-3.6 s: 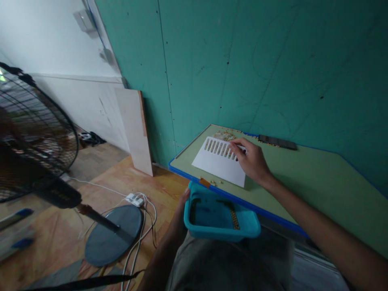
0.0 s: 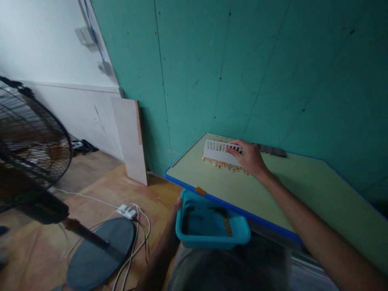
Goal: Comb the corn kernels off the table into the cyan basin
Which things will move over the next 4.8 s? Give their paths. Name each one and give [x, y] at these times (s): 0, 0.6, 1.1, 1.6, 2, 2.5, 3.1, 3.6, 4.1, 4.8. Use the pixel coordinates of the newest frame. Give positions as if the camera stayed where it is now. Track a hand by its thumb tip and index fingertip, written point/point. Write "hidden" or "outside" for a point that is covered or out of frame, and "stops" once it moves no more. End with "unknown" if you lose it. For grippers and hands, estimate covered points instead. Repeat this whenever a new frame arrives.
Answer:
white slotted plastic comb: [222, 153] [218, 158] [216, 156] [226, 143] [221, 140] [228, 151] [229, 157] [225, 159] [223, 164] [230, 167]
cyan plastic basin: [210, 223] [210, 222] [211, 222] [210, 222] [210, 222] [211, 223] [209, 222] [211, 224] [215, 226] [221, 231]
pile of corn kernels: [222, 164] hidden hidden [221, 160] [222, 160] [221, 164] [215, 150] stops
left hand: [181, 198]/[192, 196] [182, 199]/[192, 195] [183, 198]/[192, 194] [182, 199]/[192, 195] [182, 199]/[193, 196] [182, 198]/[192, 195] [181, 197]/[192, 195] [182, 198]/[193, 196] [187, 200]/[195, 197] [192, 202]/[199, 199]
right hand: [228, 148]/[228, 146] [224, 153]/[225, 151] [222, 150]/[221, 146] [231, 138]/[233, 137] [225, 134]/[226, 132] [232, 142]/[234, 141] [233, 149]/[235, 148] [229, 151]/[231, 149] [228, 154]/[229, 152] [236, 159]/[238, 158]

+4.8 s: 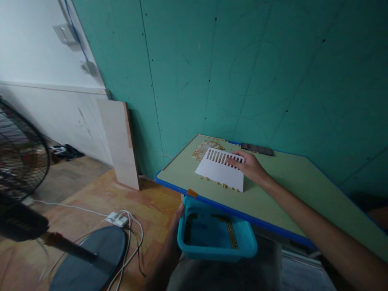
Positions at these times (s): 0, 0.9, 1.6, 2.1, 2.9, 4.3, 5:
white slotted plastic comb: [221, 168] [225, 177] [227, 178] [212, 171] [207, 181] [222, 147] [220, 150]
cyan plastic basin: [214, 232] [219, 234] [212, 229] [209, 227] [209, 229] [209, 230] [207, 227]
pile of corn kernels: [206, 149] [206, 149] [206, 149] [206, 149] [206, 149] [217, 160] [217, 164]
right hand: [226, 159]/[228, 159] [232, 166]/[236, 165] [234, 168]/[238, 166] [217, 161]/[218, 160] [213, 170]/[216, 170] [227, 140]/[228, 141] [225, 140]/[224, 139]

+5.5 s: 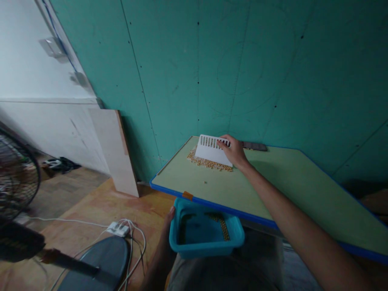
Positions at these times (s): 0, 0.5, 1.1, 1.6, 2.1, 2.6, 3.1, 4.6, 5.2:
white slotted plastic comb: [213, 150] [213, 151] [211, 151] [209, 152] [208, 153] [205, 156] [202, 159] [198, 180] [206, 177]
pile of corn kernels: [209, 163] [209, 164] [209, 165] [208, 166] [207, 169] [206, 172] [207, 175] [196, 153] [196, 153]
right hand: [217, 141]/[218, 141] [217, 142]/[218, 142] [215, 143]/[215, 143] [214, 143]/[214, 143] [212, 144]/[213, 143] [208, 146]/[210, 146] [205, 149]/[206, 148] [202, 168]/[205, 168] [209, 165]/[212, 165]

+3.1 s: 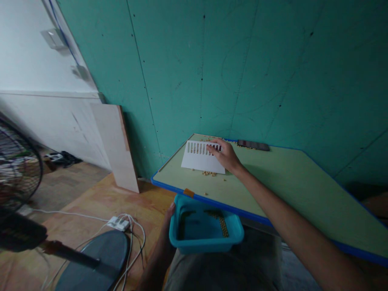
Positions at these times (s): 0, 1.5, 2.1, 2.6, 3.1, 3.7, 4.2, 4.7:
white slotted plastic comb: [204, 157] [199, 178] [208, 175] [205, 173] [202, 179] [203, 168] [196, 159] [207, 145]
pile of corn kernels: [209, 173] [199, 150] [199, 150] [199, 150] [199, 150] [199, 150] [201, 148] [206, 160]
right hand: [207, 147]/[208, 146] [204, 165]/[207, 166] [211, 162]/[214, 163] [212, 160]/[215, 161] [208, 166]/[212, 167] [209, 165]/[210, 161] [202, 160]/[202, 158] [213, 140]/[213, 139]

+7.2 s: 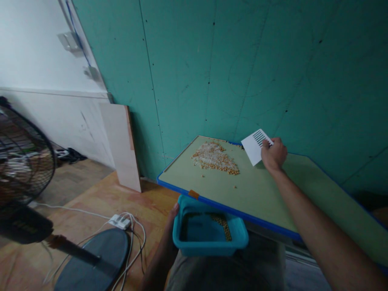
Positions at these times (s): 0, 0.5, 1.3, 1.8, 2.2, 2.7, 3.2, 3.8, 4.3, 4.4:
white slotted plastic comb: [256, 146] [260, 145] [282, 152] [276, 152] [268, 152] [260, 151] [246, 152] [236, 151] [227, 149] [224, 148]
right hand: [266, 142]/[269, 141] [269, 141]/[270, 139] [298, 148]/[300, 142] [292, 149]/[293, 143] [281, 147]/[283, 144] [270, 145]/[273, 143] [255, 145]/[257, 145] [242, 142]/[243, 145] [233, 140]/[233, 141] [231, 140]/[231, 140]

